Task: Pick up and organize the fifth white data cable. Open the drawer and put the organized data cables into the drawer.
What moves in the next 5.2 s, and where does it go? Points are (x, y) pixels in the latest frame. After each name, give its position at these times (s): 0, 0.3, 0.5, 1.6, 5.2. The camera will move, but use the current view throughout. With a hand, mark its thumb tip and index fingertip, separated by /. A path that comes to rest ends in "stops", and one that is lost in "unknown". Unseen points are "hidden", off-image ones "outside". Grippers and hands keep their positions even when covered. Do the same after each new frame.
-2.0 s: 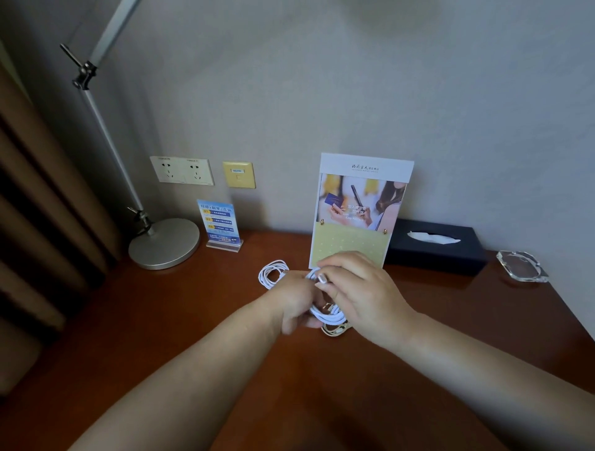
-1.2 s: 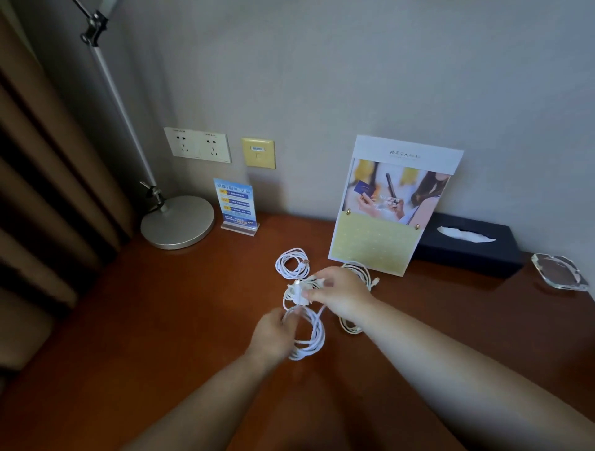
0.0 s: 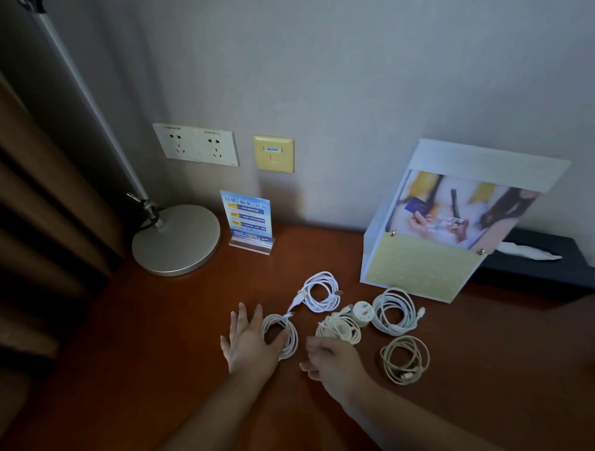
left hand: (284, 324)/(255, 300) (309, 319)/(324, 318) (280, 300)/(336, 299) outside unknown
right hand: (311, 356)/(300, 352) (365, 356)/(354, 353) (448, 327)/(395, 328) outside outside

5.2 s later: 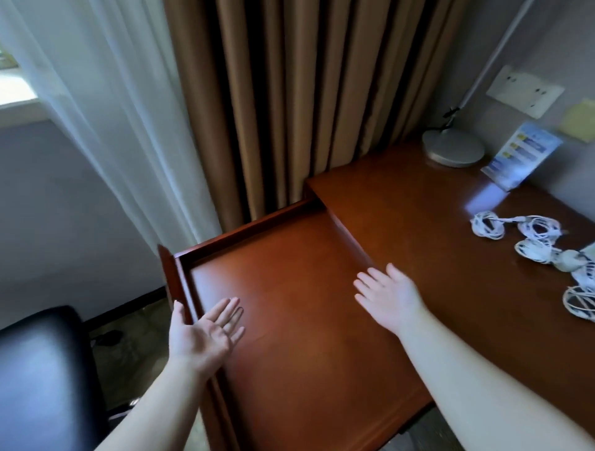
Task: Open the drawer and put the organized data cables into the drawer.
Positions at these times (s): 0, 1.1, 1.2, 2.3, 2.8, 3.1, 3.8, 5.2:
coiled white cable with large USB plug: (488, 225) (488, 225) (482, 223) (233, 285) (219, 273) (219, 271) (214, 276) (214, 276)
left hand: (181, 298)/(232, 300) (446, 208)/(452, 226) (436, 213)/(437, 231) (224, 291)/(218, 288) (210, 273)/(212, 269) (207, 269)/(215, 266) (295, 287)/(297, 288) (545, 256)/(535, 255)
right hand: (387, 267)/(366, 271) (489, 228)/(489, 237) (486, 231)/(485, 238) (243, 283)/(250, 288) (228, 277)/(230, 280) (233, 274)/(235, 278) (328, 303)/(322, 302) (536, 256)/(554, 252)

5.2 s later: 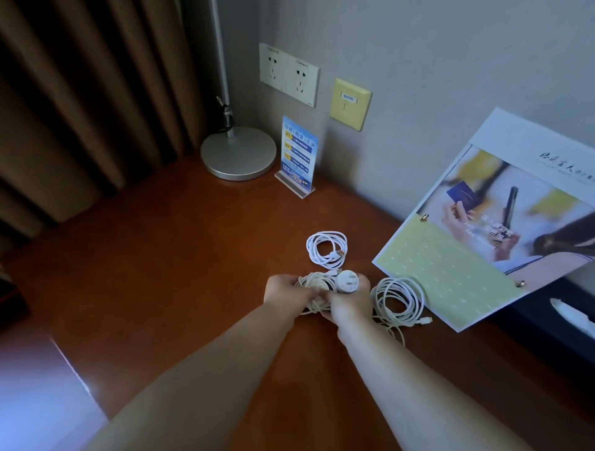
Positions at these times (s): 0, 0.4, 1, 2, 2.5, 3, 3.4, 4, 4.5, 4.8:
white cable with round charger and plug: (324, 287) (193, 308) outside outside stops
coiled white cable with orange tips: (327, 249) (327, 249) (327, 249) (327, 249) (327, 249) (327, 249) (327, 249) (300, 256) (93, 343) outside
left hand: (320, 291)/(313, 292) (181, 320)/(170, 300) outside outside outside (148, 351)/(156, 328) (281, 310)/(272, 299) (266, 286)/(254, 282) (89, 361)/(90, 363) outside
right hand: (318, 289)/(341, 274) (191, 314)/(230, 281) outside outside/(10, 349) unknown

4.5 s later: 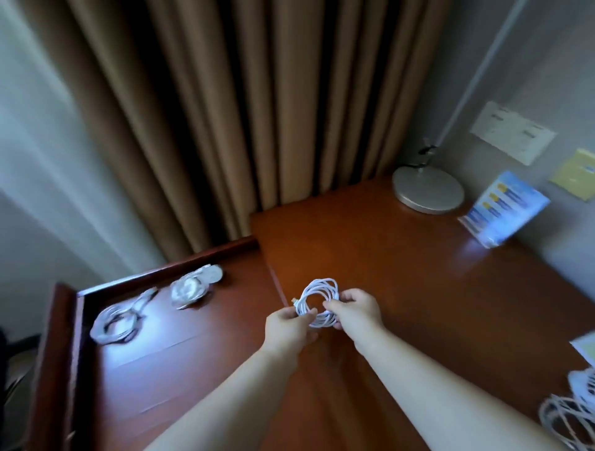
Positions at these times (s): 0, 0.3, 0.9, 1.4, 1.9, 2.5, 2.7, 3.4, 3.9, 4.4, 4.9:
coiled white cable with orange tips: (318, 302) (164, 359) (120, 385) stops
thin off-white coiled cable: (569, 421) (569, 421) (569, 421) (569, 421) (569, 421) (587, 429) (580, 432) (389, 366) (188, 366) (203, 338) (205, 345)
left hand: (316, 315)/(316, 316) (160, 377)/(162, 373) (111, 401)/(112, 412) (145, 380)/(128, 400) (453, 347)/(459, 348) (588, 416)/(582, 420) (563, 426)/(565, 417) (380, 366)/(370, 365) (185, 379)/(176, 375) (198, 340)/(183, 340) (197, 352)/(193, 355)
right hand: (324, 305)/(332, 301) (167, 363)/(182, 353) (114, 389)/(131, 377) (166, 377)/(178, 352) (473, 359)/(461, 339) outside/(591, 442) (585, 429)/(577, 445) (397, 371)/(398, 369) (202, 368)/(205, 360) (211, 330)/(220, 321) (221, 337)/(222, 334)

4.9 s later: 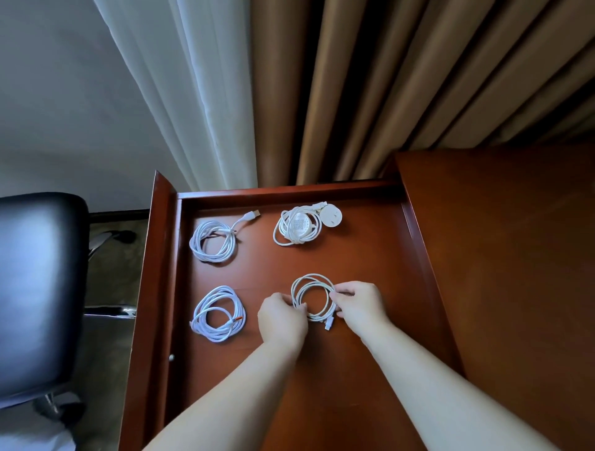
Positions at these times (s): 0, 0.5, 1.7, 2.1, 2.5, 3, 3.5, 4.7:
thin off-white coiled cable: (313, 298) (333, 289) (363, 312) (327, 327) (348, 323) (345, 323) (340, 324) (363, 320)
left hand: (302, 302)/(296, 303) (323, 304)/(316, 297) (346, 320)/(351, 321) (307, 315)/(309, 316) (335, 330)/(331, 329) (340, 339)/(333, 337) (331, 323)/(328, 327) (349, 321)/(349, 324)
right hand: (332, 294)/(331, 290) (353, 285)/(353, 283) (360, 333)/(366, 319) (379, 407)/(366, 350) (365, 338)/(371, 332) (348, 341)/(351, 342) (373, 346)/(370, 349) (391, 325)/(383, 328)

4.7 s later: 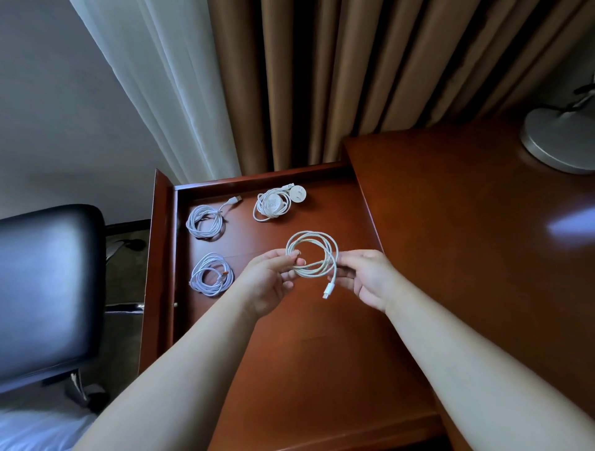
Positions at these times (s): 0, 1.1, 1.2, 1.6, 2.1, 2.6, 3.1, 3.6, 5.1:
thin off-white coiled cable: (311, 255) (293, 256) stops
thick coil of white cable: hidden hidden hidden hidden outside outside outside outside (205, 359)
left hand: (299, 254)/(297, 254) (282, 265)/(277, 257) (281, 265)/(273, 254) (283, 261)/(278, 256) outside outside outside (584, 350)/(579, 348) (199, 367)/(213, 385)
right hand: (332, 256)/(325, 258) (306, 256)/(312, 261) (304, 256)/(311, 258) (330, 254)/(327, 259) (585, 309)/(579, 302) outside outside outside (221, 341)/(244, 349)

